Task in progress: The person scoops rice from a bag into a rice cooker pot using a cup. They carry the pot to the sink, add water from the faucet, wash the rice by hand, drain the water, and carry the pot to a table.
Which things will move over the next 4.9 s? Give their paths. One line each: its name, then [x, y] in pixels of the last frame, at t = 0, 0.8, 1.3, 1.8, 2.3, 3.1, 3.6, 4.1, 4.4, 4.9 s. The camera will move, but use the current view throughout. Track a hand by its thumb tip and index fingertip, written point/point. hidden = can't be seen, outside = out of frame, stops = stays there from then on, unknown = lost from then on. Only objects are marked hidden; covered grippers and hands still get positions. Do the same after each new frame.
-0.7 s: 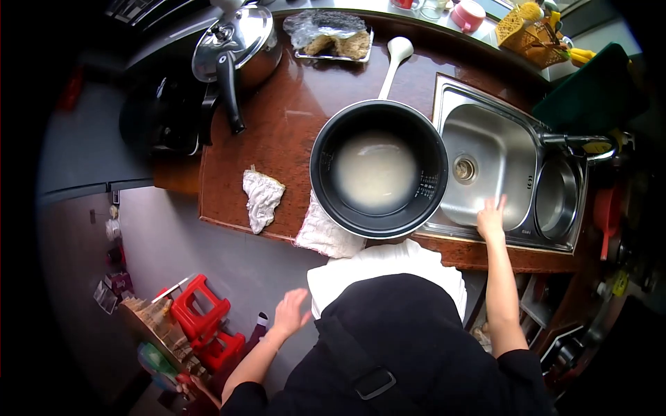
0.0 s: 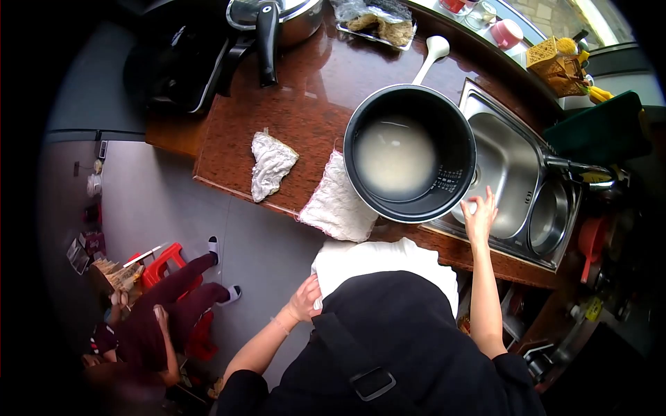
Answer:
black rice cooker inner pot: [409, 154] [409, 154] [409, 154] [409, 154] [409, 154] [409, 154] [407, 152] [414, 208] [357, 326] [283, 405]
left hand: [327, 308]/[328, 295] [357, 323]/[354, 311] [351, 332]/[348, 330] [381, 350]/[383, 347] [368, 367]/[370, 363] [369, 344]/[368, 339] [375, 196]/[368, 190] [373, 254]/[363, 242] [325, 354]/[320, 349] [287, 415]/[285, 412]
right hand: [464, 205]/[474, 195] [467, 216]/[478, 199] [469, 230]/[473, 218] [389, 325]/[398, 312] [417, 342]/[424, 339] [486, 209]/[491, 194] [462, 124]/[462, 127] [479, 186]/[491, 186] [413, 322]/[418, 317] [284, 411]/[287, 412]

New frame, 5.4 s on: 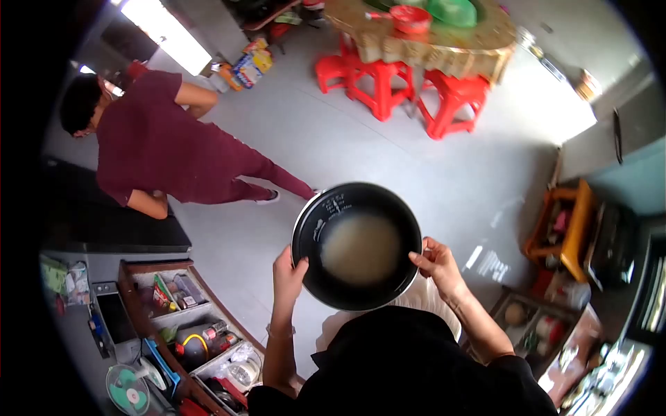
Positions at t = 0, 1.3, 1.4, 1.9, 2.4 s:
black rice cooker inner pot: [357, 246] [249, 5] [247, 0] outside outside
left hand: [306, 257]/[306, 247] [231, 13]/[231, 15] [230, 7]/[230, 9] outside outside
right hand: [411, 253]/[418, 257] outside outside outside outside

